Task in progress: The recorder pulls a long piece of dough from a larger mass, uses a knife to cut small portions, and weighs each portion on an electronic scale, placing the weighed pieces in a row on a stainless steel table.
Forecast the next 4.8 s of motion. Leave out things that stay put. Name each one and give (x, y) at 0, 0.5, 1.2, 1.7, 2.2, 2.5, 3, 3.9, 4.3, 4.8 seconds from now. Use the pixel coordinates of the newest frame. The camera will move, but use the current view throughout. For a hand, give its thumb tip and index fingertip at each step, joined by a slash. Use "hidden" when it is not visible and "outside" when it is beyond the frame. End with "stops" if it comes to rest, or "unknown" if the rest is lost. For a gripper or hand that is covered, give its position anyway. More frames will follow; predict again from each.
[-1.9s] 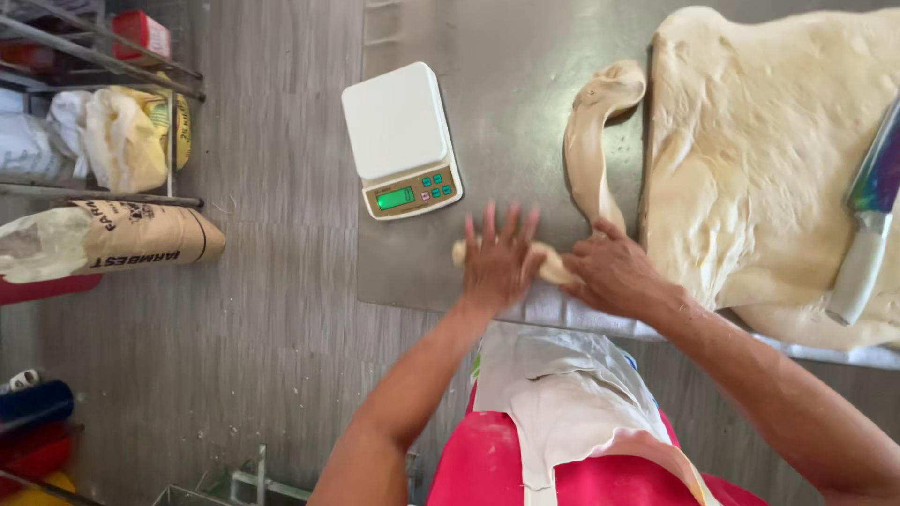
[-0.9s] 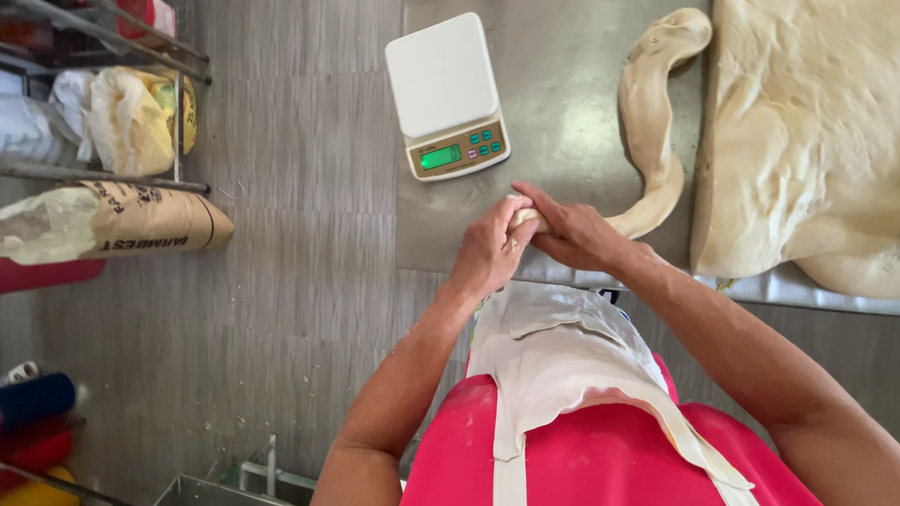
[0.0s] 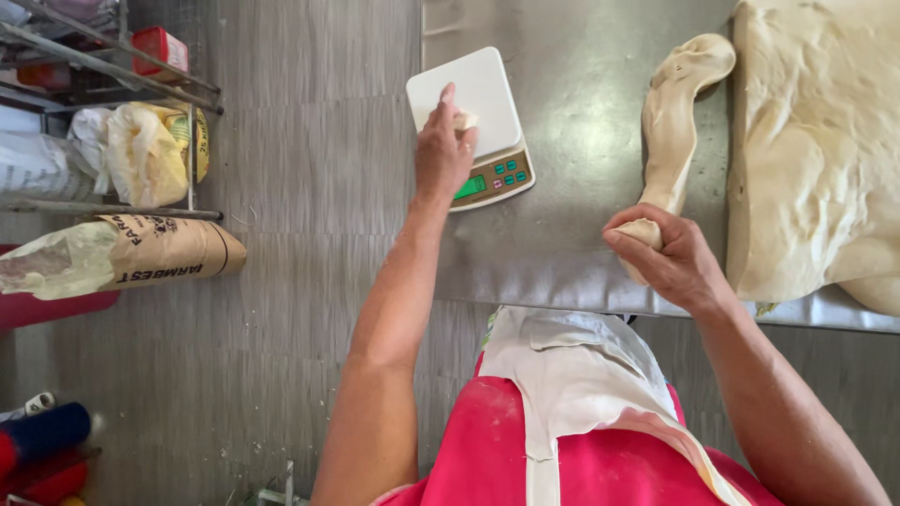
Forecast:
long dough strip: (668, 155) (662, 165) (667, 119) (672, 133) (676, 141) (671, 109) (664, 122) (650, 133) (651, 124) (660, 127)
small dough piece: (463, 121) (455, 131) outside outside stops
small dough piece: hidden hidden hidden hidden (561, 159) (523, 19) outside outside stops
small dough piece: hidden hidden hidden hidden hidden hidden hidden (483, 39) outside outside
left hand: (468, 123)/(445, 84) (436, 148)/(403, 114) outside outside (590, 144)/(573, 126) (545, 16)/(524, 6) outside outside outside (571, 139)/(571, 119)
right hand: (611, 240)/(609, 238) (635, 235)/(630, 232) (645, 160)/(645, 146) (602, 189)/(658, 106) (552, 186)/(557, 179) (571, 191)/(572, 187) (589, 191)/(621, 138) (587, 192)/(587, 194) (592, 193)/(604, 175) (554, 169)/(560, 120)

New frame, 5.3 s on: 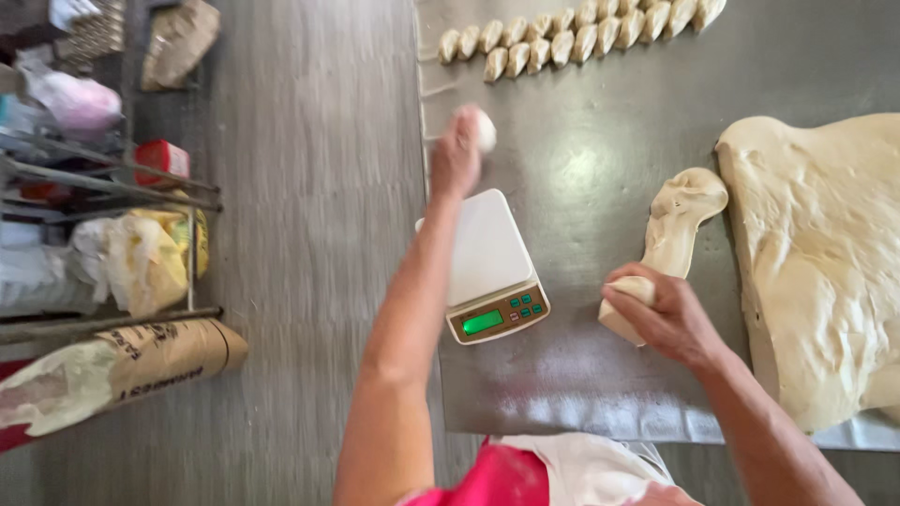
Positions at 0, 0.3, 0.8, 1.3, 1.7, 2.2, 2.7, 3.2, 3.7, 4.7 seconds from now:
long dough strip: (669, 249) (665, 232) (670, 247) (673, 231) (665, 241) (673, 248) (673, 257) (685, 254) (698, 239) (698, 206)
small dough piece: (482, 132) (476, 43) (479, 51) stops
small dough piece: hidden hidden (566, 256) (497, 119) (456, 51) stops
small dough piece: hidden hidden hidden hidden hidden (592, 269) (651, 95) (718, 41) stops
left hand: (487, 107)/(480, 99) (481, 31)/(469, 33) (578, 268)/(576, 246) (516, 117)/(495, 107) (460, 39)/(447, 36) (608, 275)/(607, 258) (662, 102)/(646, 90) (721, 52)/(699, 54) (688, 272)/(676, 242) (667, 259)/(666, 234)
right hand: (602, 300)/(601, 297) (611, 295)/(621, 272) (558, 279)/(574, 217) (590, 303)/(585, 297) (622, 303)/(640, 262) (580, 285)/(579, 250) (675, 300)/(670, 291) (683, 313)/(752, 244) (626, 285)/(630, 265) (635, 281)/(698, 205)

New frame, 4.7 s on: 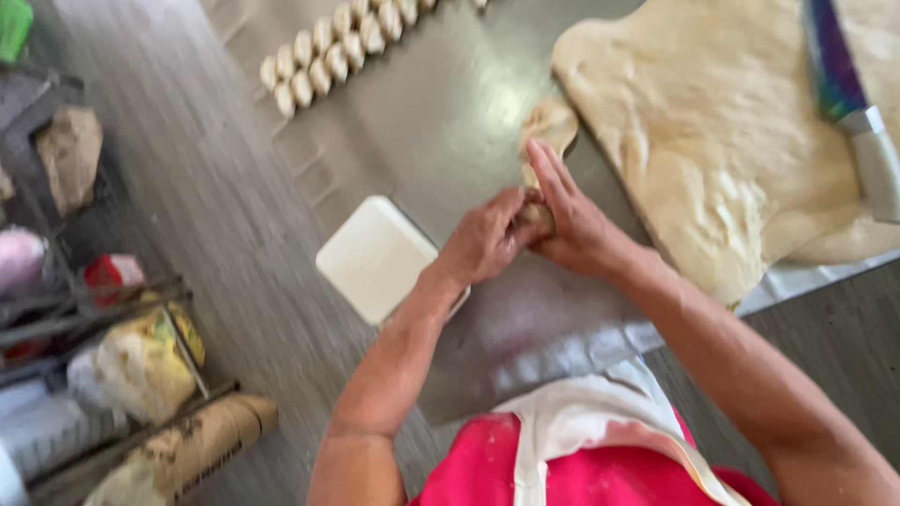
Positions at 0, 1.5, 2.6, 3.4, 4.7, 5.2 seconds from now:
long dough strip: (543, 148) (548, 180) (538, 166) (543, 174) (551, 176) (540, 178)
small dough piece: (532, 214) hidden (458, 11) stops
small dough piece: hidden (501, 223) (443, 26) stops
small dough piece: hidden hidden (497, 227) (416, 43) (434, 36) (434, 36)
left hand: (537, 210)/(530, 185) (505, 223)/(500, 202) (505, 221)/(498, 198) (416, 42)/(406, 33) (407, 50)/(397, 45) (502, 243)/(488, 219)
right hand: (527, 238)/(539, 148) (499, 239)/(492, 215) (503, 247)/(493, 165) (543, 240)/(548, 220) (546, 248)/(549, 212) (500, 251)/(470, 187)

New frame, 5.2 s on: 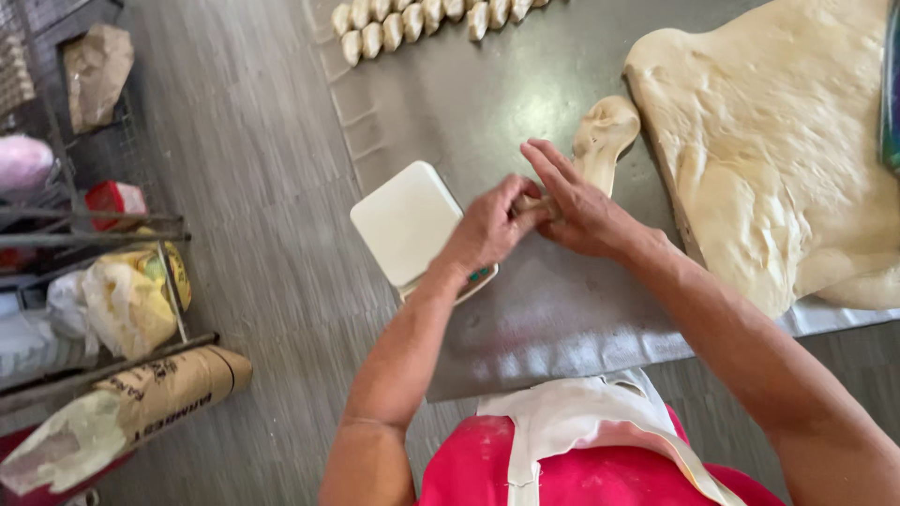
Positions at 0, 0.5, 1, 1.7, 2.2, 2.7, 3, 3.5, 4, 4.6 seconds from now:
long dough strip: (598, 157) (604, 162) (610, 143) (603, 176) (608, 164) (596, 160) (607, 170) (579, 177) (580, 166) (572, 190)
small dough piece: (529, 207) (484, 96) (445, 28) (442, 42) stops
small dough piece: hidden hidden hidden (495, 136) (447, 33) hidden hidden hidden (417, 53) (417, 53)
small dough piece: hidden hidden hidden hidden hidden (525, 194) (521, 128) (419, 55) hidden hidden
small dough piece: hidden hidden hidden hidden hidden hidden hidden hidden (507, 200) (402, 72)
left hand: (547, 214)/(536, 189) (510, 92)/(484, 84) (464, 32)/(453, 26) (514, 126)/(495, 112) (449, 30)/(438, 29) (538, 204)/(532, 177) (527, 127)/(507, 112) (422, 40)/(411, 37) (526, 208)/(516, 187) (397, 63)/(390, 52)
right hand: (540, 225)/(528, 154) (557, 232)/(559, 223) (586, 222)/(583, 148) (542, 234)/(551, 224) (567, 238)/(581, 208) (533, 215)/(528, 187) (541, 232)/(548, 219) (550, 243)/(560, 212) (516, 221)/(505, 177) (566, 223)/(572, 212)

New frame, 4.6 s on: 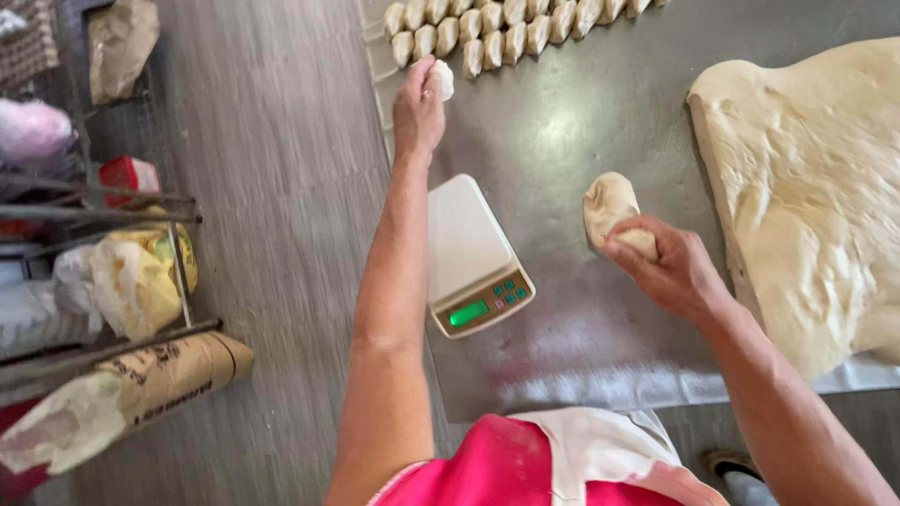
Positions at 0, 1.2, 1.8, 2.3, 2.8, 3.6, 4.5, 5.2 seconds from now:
long dough strip: (615, 218) (615, 250) (633, 266) (613, 272) (685, 286) (669, 274) (716, 344) (821, 377)
small dough piece: hidden (420, 113) (423, 78) stops
small dough piece: hidden hidden hidden (586, 225) (398, 85) stops
small dough piece: hidden hidden hidden hidden hidden hidden (470, 246) (451, 253)
left hand: (438, 71)/(430, 59) (439, 96)/(422, 88) (487, 174)/(483, 158) (599, 225)/(588, 201) (400, 76)/(389, 69) (549, 91)/(535, 62) (477, 237)/(469, 220) (432, 258)/(388, 244)
right hand: (606, 251)/(611, 240) (621, 230)/(615, 230) (576, 278)/(584, 202) (580, 276)/(580, 266) (655, 292)/(654, 279) (643, 286)/(669, 226) (690, 358)/(677, 346) (827, 357)/(798, 341)

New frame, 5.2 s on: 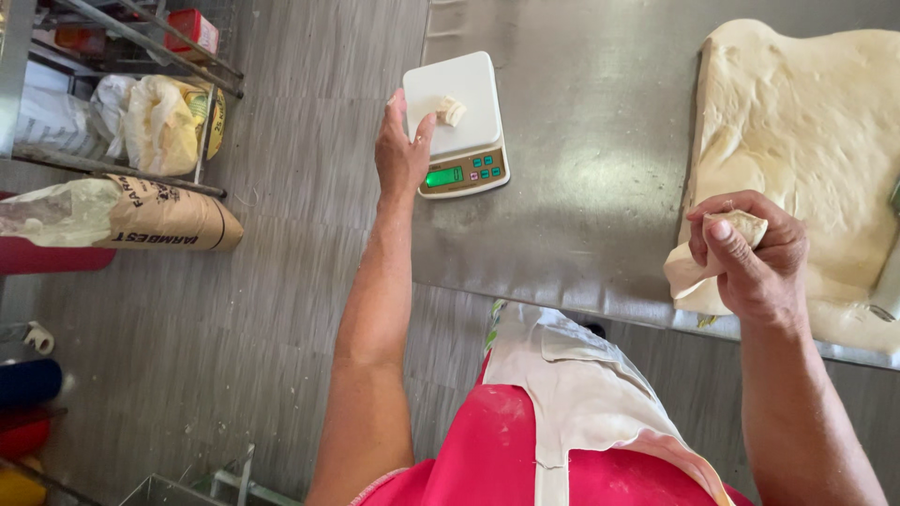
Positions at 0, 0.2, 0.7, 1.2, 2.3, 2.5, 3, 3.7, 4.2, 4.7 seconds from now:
long dough strip: (710, 250) (697, 241) (663, 204) (670, 186) (651, 210) (652, 204) (638, 214) (699, 196) (665, 147) (641, 183)
small dough piece: (450, 110) (450, 110) (639, 11) outside stops
small dough piece: hidden hidden hidden hidden hidden hidden (642, 150) outside outside outside
left hand: (432, 114)/(399, 88) (446, 125)/(414, 91) (630, 10)/outside (698, 22)/(693, 14) outside outside (671, 147)/(665, 123) outside (681, 144)/(682, 124) (666, 87)/(657, 75)
right hand: (719, 224)/(704, 222) (701, 217)/(689, 217) (651, 191)/(648, 186) (653, 189)/(712, 125) (622, 207)/(645, 181) (624, 211)/(698, 145) (611, 186)/(607, 162) (665, 188)/(713, 152) (646, 168)/(702, 79) (626, 199)/(630, 187)

